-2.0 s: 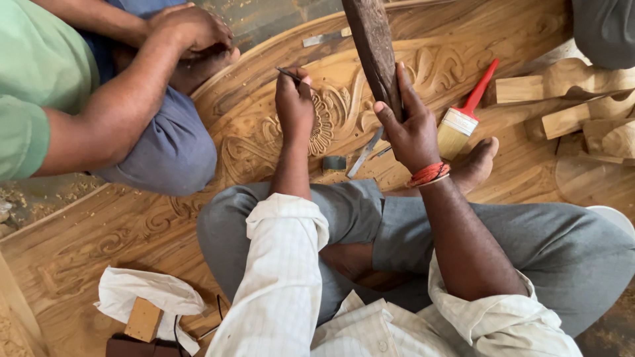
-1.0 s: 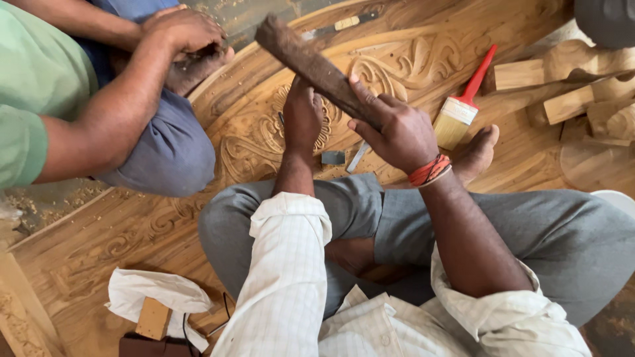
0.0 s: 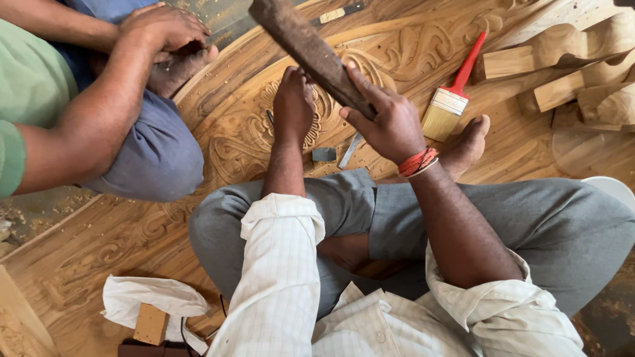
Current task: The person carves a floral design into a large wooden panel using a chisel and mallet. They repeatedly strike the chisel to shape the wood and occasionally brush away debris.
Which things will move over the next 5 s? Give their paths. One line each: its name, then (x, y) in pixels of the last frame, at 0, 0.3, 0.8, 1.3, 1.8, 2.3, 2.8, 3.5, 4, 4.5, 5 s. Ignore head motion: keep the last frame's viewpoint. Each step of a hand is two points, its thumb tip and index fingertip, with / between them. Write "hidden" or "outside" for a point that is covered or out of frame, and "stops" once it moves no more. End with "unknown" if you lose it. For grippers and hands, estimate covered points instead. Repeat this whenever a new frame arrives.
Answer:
dark wooden mallet stick: (316, 58) (327, 53) (442, 50) (420, 89) (431, 78) stops
small thin carving chisel: (291, 79) (295, 79) (257, 102) (247, 146) hidden hidden hidden hidden hidden hidden (225, 129)
flat steel chisel: (351, 150) (351, 150) (351, 150) (351, 150) (351, 162) (360, 147) (370, 128) (317, 88) (322, 96) (328, 94) (331, 60)
left hand: (309, 81)/(309, 71) (298, 77)/(298, 70) (262, 114)/(257, 112) (308, 102)/(299, 102) (311, 130)/(301, 130) (310, 138)/(294, 136) (278, 96)/(272, 95) (257, 79)/(255, 74) stops
right hand: (339, 114)/(350, 62) (354, 111)/(371, 59) (415, 105)/(455, 79) (400, 132)/(431, 111) (351, 155)/(368, 138) (381, 126)/(378, 123) (352, 133)/(359, 129) (307, 92)/(300, 88) (318, 92)/(312, 94) (320, 88)/(317, 89) (318, 65)/(316, 63)

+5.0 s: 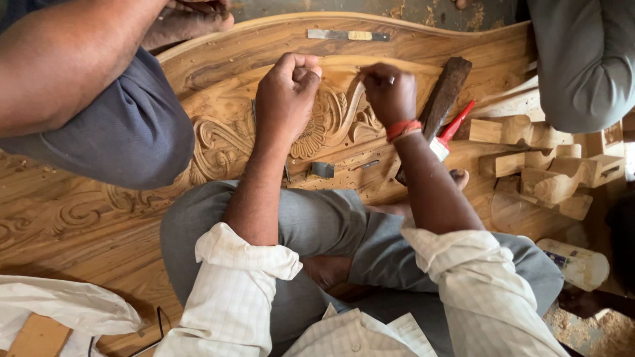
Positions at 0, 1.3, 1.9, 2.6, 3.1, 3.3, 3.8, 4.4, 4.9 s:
dark wooden mallet stick: (437, 111) (437, 111) (437, 111) (444, 129) (455, 126) (484, 88) (492, 79) (465, 64) (461, 61)
small thin carving chisel: (254, 114) (274, 116) (283, 122) hidden hidden hidden hidden hidden hidden
long dark metal gouge: (287, 173) (287, 173) (287, 173) (325, 131) (375, 73) (386, 58) (392, 51) stops
flat steel chisel: (377, 77) (409, 160) (392, 166) (377, 178) stops
left hand: (318, 72)/(313, 65) (292, 136)/(279, 130) (298, 143)/(295, 158) (326, 128)/(320, 116) (368, 79)/(368, 70) (376, 71)/(380, 62) (382, 62)/(387, 52) (378, 56)/(383, 53) (377, 59)/(382, 50)
right hand: (362, 77)/(360, 74) (410, 163)/(413, 156) (402, 171)/(409, 165) (427, 162)/(443, 144) (437, 152)/(434, 159) (468, 132)/(459, 136) (471, 85)/(502, 46) (454, 84)/(477, 42) (450, 83)/(469, 46)

